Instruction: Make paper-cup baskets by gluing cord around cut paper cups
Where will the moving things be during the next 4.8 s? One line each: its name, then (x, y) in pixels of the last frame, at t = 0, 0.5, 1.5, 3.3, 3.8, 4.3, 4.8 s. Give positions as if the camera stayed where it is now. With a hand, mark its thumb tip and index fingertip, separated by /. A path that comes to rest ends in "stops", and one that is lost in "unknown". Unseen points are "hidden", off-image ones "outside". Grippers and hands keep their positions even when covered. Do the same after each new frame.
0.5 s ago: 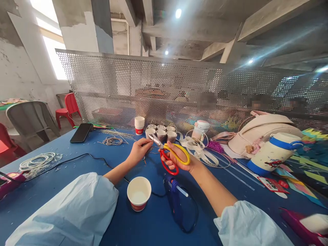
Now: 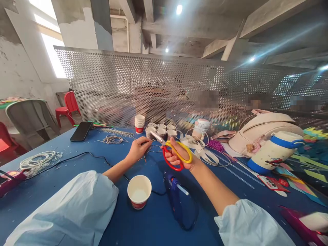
red and yellow scissors: (169, 148) (185, 143) (191, 148) (182, 153) (186, 151) (178, 141) (163, 149)
ball of brown cord: (145, 150) (125, 147) (138, 156) (100, 137) (125, 135) (144, 145) (153, 154)
left hand: (152, 143)/(153, 144) (132, 142)/(131, 130) (137, 158)/(145, 156) (101, 128)/(104, 130) (124, 133)/(126, 128) (140, 152)/(153, 131) (156, 163)/(158, 133)
right hand: (168, 135)/(163, 150) (180, 141)/(181, 141) (187, 146)/(188, 143) (181, 153)/(183, 148) (185, 151)/(187, 145) (170, 139)/(173, 135) (154, 150)/(160, 141)

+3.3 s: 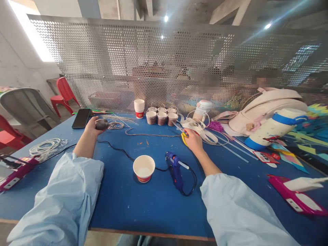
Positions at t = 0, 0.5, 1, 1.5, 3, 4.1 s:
red and yellow scissors: (183, 135) (187, 133) (180, 123) (165, 131) (177, 127) (183, 127)
ball of brown cord: (101, 124) (126, 120) (145, 128) (155, 137) (157, 151) (152, 154)
left hand: (101, 115)/(104, 117) (125, 118)/(126, 113) (143, 136)/(154, 114) (158, 144)/(159, 116) (155, 157)/(159, 146) (151, 156)/(155, 150)
right hand: (182, 135)/(184, 131) (186, 133)/(188, 128) (172, 121)/(174, 118) (156, 133)/(161, 125) (175, 119)/(173, 120) (178, 123)/(184, 121)

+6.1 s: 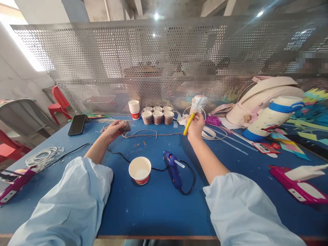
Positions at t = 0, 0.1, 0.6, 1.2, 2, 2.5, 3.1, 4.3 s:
red and yellow scissors: (190, 120) (182, 121) (171, 121) (170, 112) (185, 108) (183, 107) (174, 125) (144, 134)
ball of brown cord: (125, 127) (128, 124) (156, 115) (148, 112) (134, 121) (120, 125) (120, 129) (124, 124)
length of brown cord: (145, 131) (146, 131) (154, 132) (154, 132) (169, 133) (158, 135) (157, 135) (134, 136)
left hand: (127, 124)/(125, 121) (129, 122)/(129, 119) (158, 108)/(161, 109) (151, 105)/(152, 106) (134, 117)/(137, 116) (121, 119)/(120, 120) (122, 123)/(121, 123) (130, 127)/(129, 120)
right hand: (185, 117)/(192, 113) (176, 118)/(181, 114) (163, 119)/(166, 115) (163, 112)/(164, 106) (180, 112)/(179, 106) (183, 109)/(179, 105) (169, 129)/(170, 122) (144, 134)/(143, 130)

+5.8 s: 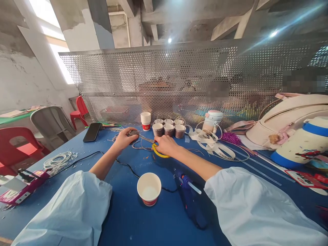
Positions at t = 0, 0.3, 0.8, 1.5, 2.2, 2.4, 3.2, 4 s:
red and yellow scissors: (155, 146) (156, 145) (155, 146) (155, 147) (157, 146) (158, 146) (160, 150) (164, 146)
ball of brown cord: (133, 135) (131, 145) (140, 149) stops
length of brown cord: (144, 148) (145, 148) (149, 148) (147, 148) (148, 148) stops
left hand: (137, 136)/(137, 132) (139, 136)/(137, 138) (147, 140)/(146, 144) (146, 141)/(147, 142) (144, 140)/(144, 143) (145, 139)/(146, 142) (143, 137)/(144, 142) (141, 137)/(143, 140)
right hand: (155, 146)/(156, 142) (152, 145)/(156, 141) (149, 147)/(154, 141) (148, 149)/(154, 144) (151, 148)/(156, 145) (153, 149)/(157, 145) (156, 150)/(159, 144) (159, 133)/(155, 148)

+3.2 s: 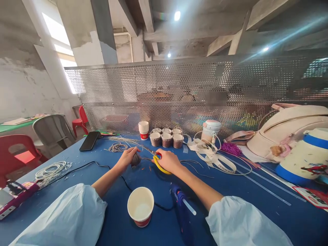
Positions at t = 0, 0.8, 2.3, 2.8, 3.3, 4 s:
red and yellow scissors: (156, 160) (160, 157) (166, 148) (165, 151) (161, 163) (161, 163)
ball of brown cord: (135, 159) (135, 158) (128, 154) (119, 150) (132, 164) (106, 150)
left hand: (139, 146)/(140, 152) (137, 146)/(139, 150) (130, 144)/(128, 141) (122, 140)/(124, 143) (140, 165)/(140, 164) (113, 142)/(112, 145)
right hand: (153, 161)/(155, 154) (155, 142)/(151, 159) (167, 135)/(160, 146) (156, 145)/(158, 149) (158, 162)/(159, 159) (158, 162)/(159, 158)

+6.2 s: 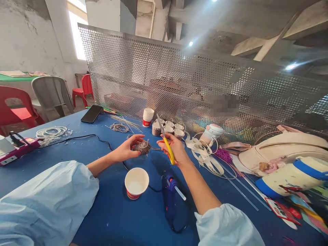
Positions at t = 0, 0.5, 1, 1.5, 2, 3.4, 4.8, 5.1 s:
red and yellow scissors: (167, 143) (166, 145) (177, 139) (189, 136) (203, 137) (204, 145) (203, 154) (195, 150)
ball of brown cord: (142, 148) (150, 150) (139, 148) (132, 142) (126, 137) (120, 135) (123, 139) (123, 139)
left hand: (141, 154)/(146, 138) (146, 157)/(156, 143) (139, 144)/(145, 141) (135, 135)/(137, 134) (129, 131)/(130, 132) (123, 129)/(122, 129) (127, 134)/(126, 132) (128, 134)/(126, 133)
right hand: (157, 144)/(161, 136) (156, 143)/(160, 139) (168, 137)/(174, 134) (180, 133)/(188, 130) (195, 132)/(203, 129) (201, 144)/(201, 141) (198, 153)/(199, 151) (192, 148)/(193, 145)

